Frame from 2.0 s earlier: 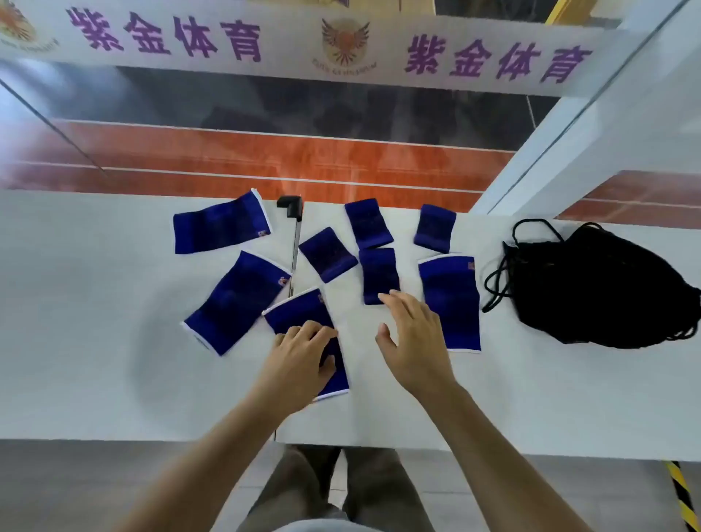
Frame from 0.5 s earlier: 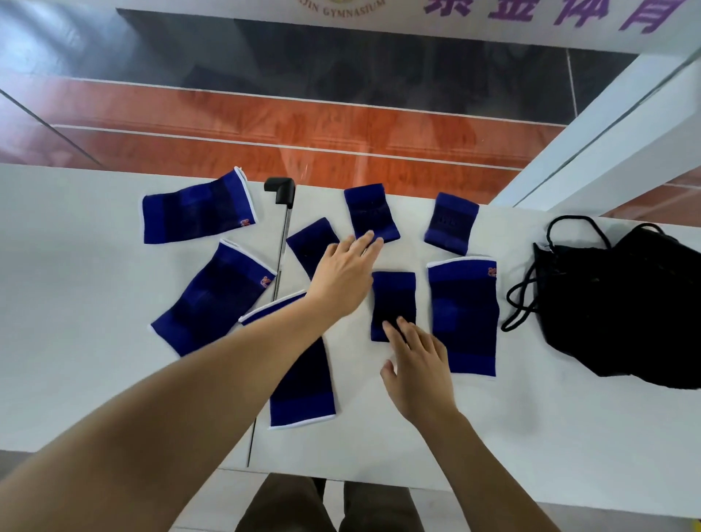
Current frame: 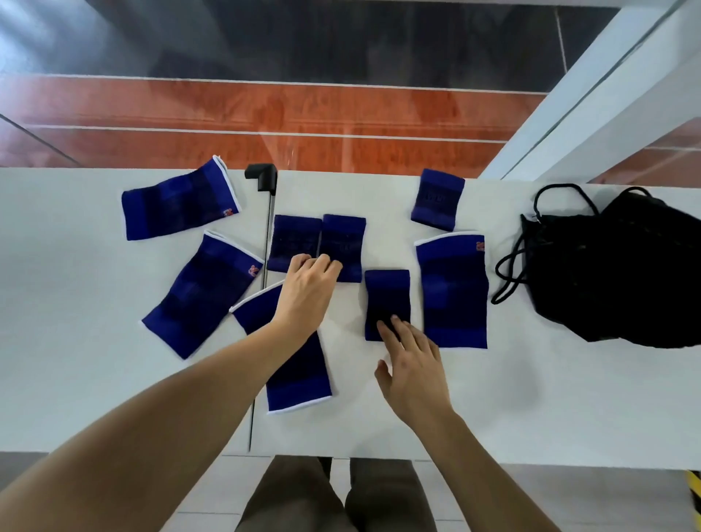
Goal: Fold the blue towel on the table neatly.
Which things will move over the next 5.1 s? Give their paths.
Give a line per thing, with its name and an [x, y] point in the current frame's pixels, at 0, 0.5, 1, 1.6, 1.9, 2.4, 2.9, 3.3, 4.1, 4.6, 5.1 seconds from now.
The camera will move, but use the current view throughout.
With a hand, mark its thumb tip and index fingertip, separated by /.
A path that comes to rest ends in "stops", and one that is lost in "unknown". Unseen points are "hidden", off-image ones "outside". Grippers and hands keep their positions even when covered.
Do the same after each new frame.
small blue wristband: [387, 304] [382, 321] [384, 319] [387, 322] [386, 329] [382, 325] [381, 324] [375, 340] [375, 333] stops
small blue wristband: [342, 247] [355, 291] [375, 346] [384, 340] [389, 330] [384, 325] [383, 327] [376, 344] [377, 334] [373, 331] [371, 332]
left hand: [315, 285]/[332, 274] [338, 316]/[344, 304] [340, 308]/[337, 304] [360, 298]/[361, 311] [367, 292]/[363, 288] [362, 294]/[358, 290] [366, 364]/[375, 342] [359, 380]/[367, 356] [363, 333]/[362, 320] [360, 327]/[356, 313] [353, 346]/[358, 329]
right hand: [380, 357]/[383, 320] [379, 329]/[374, 335] [392, 354]/[386, 344] [399, 352]/[391, 339] [403, 345]/[408, 341] [400, 342]/[408, 343] [401, 343]/[408, 350] [401, 354]/[400, 351] [393, 342]/[397, 341] [390, 330]/[395, 325] [388, 346]/[383, 330]

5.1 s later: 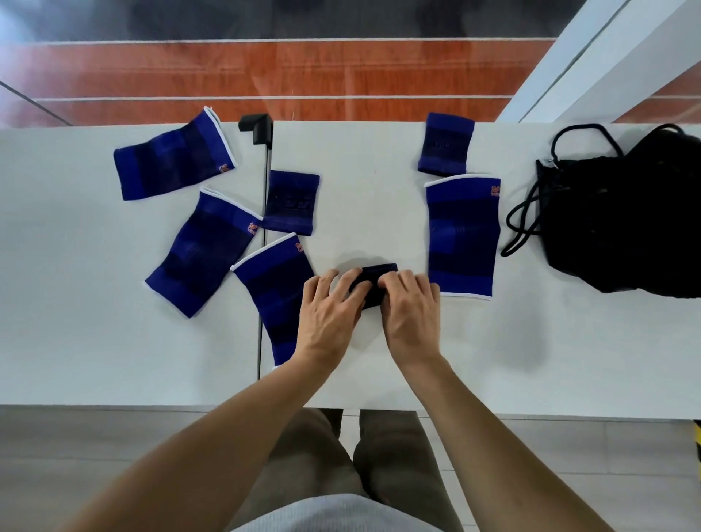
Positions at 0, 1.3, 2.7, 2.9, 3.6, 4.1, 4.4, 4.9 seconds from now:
small blue wristband: [373, 285] [369, 153] stops
small blue wristband: [373, 284] [369, 153] stops
small blue wristband: [291, 202] [291, 202] [329, 236] [321, 253] [319, 251] [348, 259] [373, 250] [372, 253]
small blue wristband: [446, 144] [449, 131] [393, 243] [384, 259] [371, 253] [375, 244] [372, 252] [372, 253]
left hand: [356, 300]/[360, 283] [343, 172]/[355, 153] [337, 282]/[342, 246] [324, 299]/[333, 266] [297, 238]/[297, 220] [336, 234]/[346, 226] [361, 227]/[364, 221] [361, 229]/[364, 222]
right hand: [391, 299]/[386, 283] [411, 176]/[420, 146] [391, 303]/[388, 263] [383, 316]/[378, 277] [376, 313]/[372, 281] [376, 269]/[378, 265] [397, 264]/[395, 262] [400, 266]/[399, 262]

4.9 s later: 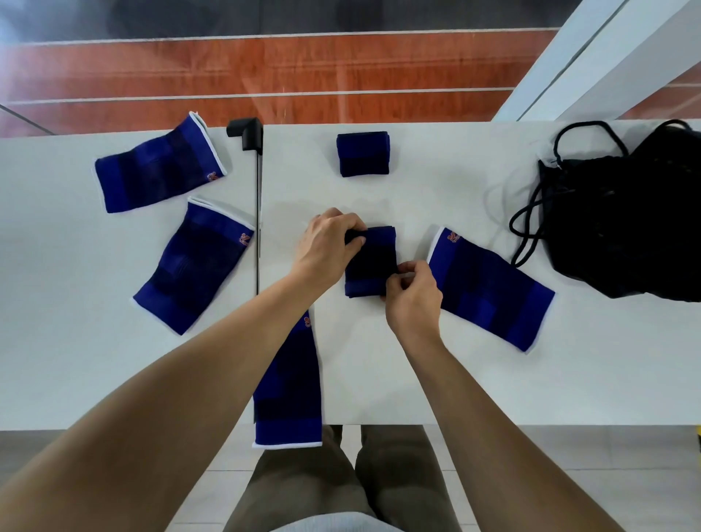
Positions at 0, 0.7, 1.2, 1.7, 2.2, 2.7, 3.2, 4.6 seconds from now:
small blue wristband: [370, 261] [367, 259] [369, 281] [368, 281] [376, 280] [370, 276] [392, 227] [438, 166]
small blue wristband: [370, 262] [367, 259] [369, 280] [368, 280] [376, 280] [370, 276] [392, 227] [438, 166]
blue sleeve with white trim: [491, 287] [491, 287] [491, 287] [491, 287] [491, 287] [491, 287] [491, 287] [424, 283]
left hand: [358, 237]/[362, 230] [353, 301]/[364, 279] [351, 317]/[362, 297] [347, 308]/[358, 283] [357, 275]/[367, 256] [357, 272]/[364, 250] [369, 229]/[373, 206] [318, 327]/[321, 302]
right hand: [400, 275]/[399, 271] [392, 267]/[397, 276] [390, 290]/[392, 285] [385, 312]/[380, 292] [391, 282]/[398, 270] [395, 287]/[390, 274] [405, 271]/[400, 230] [389, 351]/[396, 330]

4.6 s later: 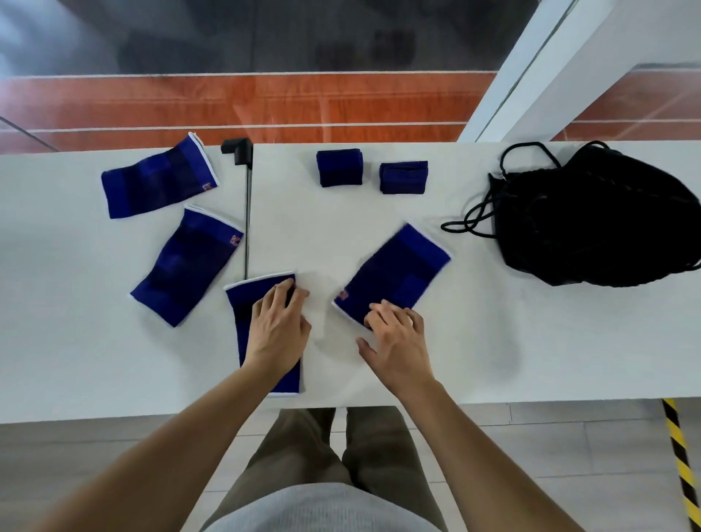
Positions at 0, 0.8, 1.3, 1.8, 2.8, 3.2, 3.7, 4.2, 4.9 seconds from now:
blue sleeve with white trim: [392, 277] [386, 288] [349, 264] [370, 271] stops
blue sleeve with white trim: [266, 332] [266, 332] [266, 332] [266, 332] [287, 366] [333, 307] [381, 269] [378, 266] [373, 271]
left hand: [298, 319]/[301, 296] [361, 279]/[355, 276] [352, 244]/[352, 243] [342, 314]/[349, 287] [296, 373]/[306, 367] [311, 242]/[313, 238] [354, 225]/[362, 217] [346, 221]/[352, 217] [356, 321]/[351, 292]
right hand: [362, 338]/[369, 320] [346, 347]/[375, 337] [391, 308]/[388, 303] [385, 343]/[382, 315] [347, 361]/[334, 327] [375, 325]/[376, 327] [411, 306]/[411, 310] [402, 299]/[409, 310] [411, 311]/[413, 313]

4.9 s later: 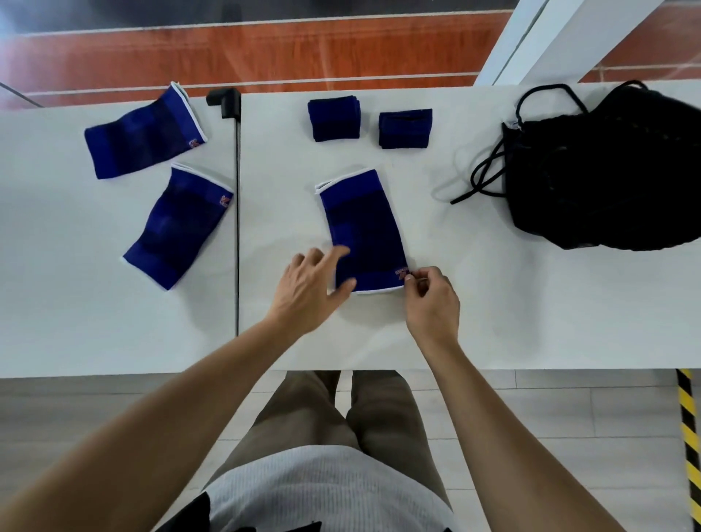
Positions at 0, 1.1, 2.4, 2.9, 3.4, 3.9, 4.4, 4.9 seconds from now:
blue sleeve with white trim: [364, 231] [354, 254] [352, 247] [388, 236] [411, 235] [402, 234] stops
blue sleeve with white trim: [364, 231] [354, 254] [352, 247] [388, 236] [411, 235] [402, 234] stops
blue sleeve with white trim: [179, 226] [179, 226] [179, 226] [179, 226] [179, 226] [177, 224] [217, 244] [251, 244]
left hand: [349, 285]/[345, 255] [342, 300]/[343, 296] [337, 270]/[337, 237] [367, 254]/[377, 221] [312, 268]/[315, 236] [185, 288]/[170, 253] [174, 277]/[188, 252] [193, 253]/[197, 254]
right hand: [409, 275]/[411, 277] [395, 298]/[393, 272] [380, 244]/[388, 241] [402, 259]/[400, 233] [400, 262]/[401, 239] [285, 260]/[278, 238] [241, 282]/[243, 244] [282, 280]/[283, 261]

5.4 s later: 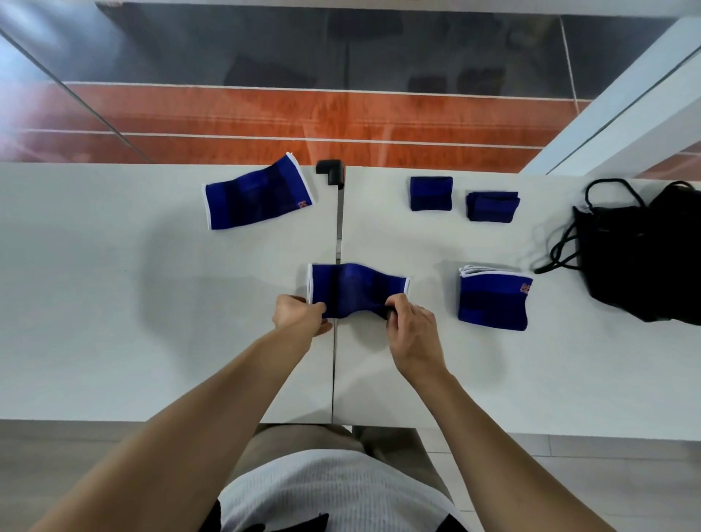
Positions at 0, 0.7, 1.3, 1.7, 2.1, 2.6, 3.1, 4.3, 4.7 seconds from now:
blue sleeve with white trim: [357, 291] [373, 270] [380, 268] stops
blue sleeve with white trim: [257, 194] [257, 194] [261, 193] [265, 241] [273, 310] [276, 297] [351, 294] [382, 270] [382, 274]
left hand: [320, 310]/[307, 307] [360, 295]/[361, 277] [267, 238]/[256, 204] [261, 300]/[263, 266] [225, 369]/[246, 335] [220, 314]/[225, 308] [303, 271]/[310, 248] [369, 216]/[381, 212] [365, 236]/[371, 228]
right hand: [394, 311]/[389, 308] [413, 303]/[418, 299] [390, 332]/[392, 307] [363, 329]/[368, 302] [321, 332]/[311, 304] [319, 307]/[316, 304] [405, 293]/[402, 290] [421, 298]/[420, 308] [417, 301]/[429, 306]

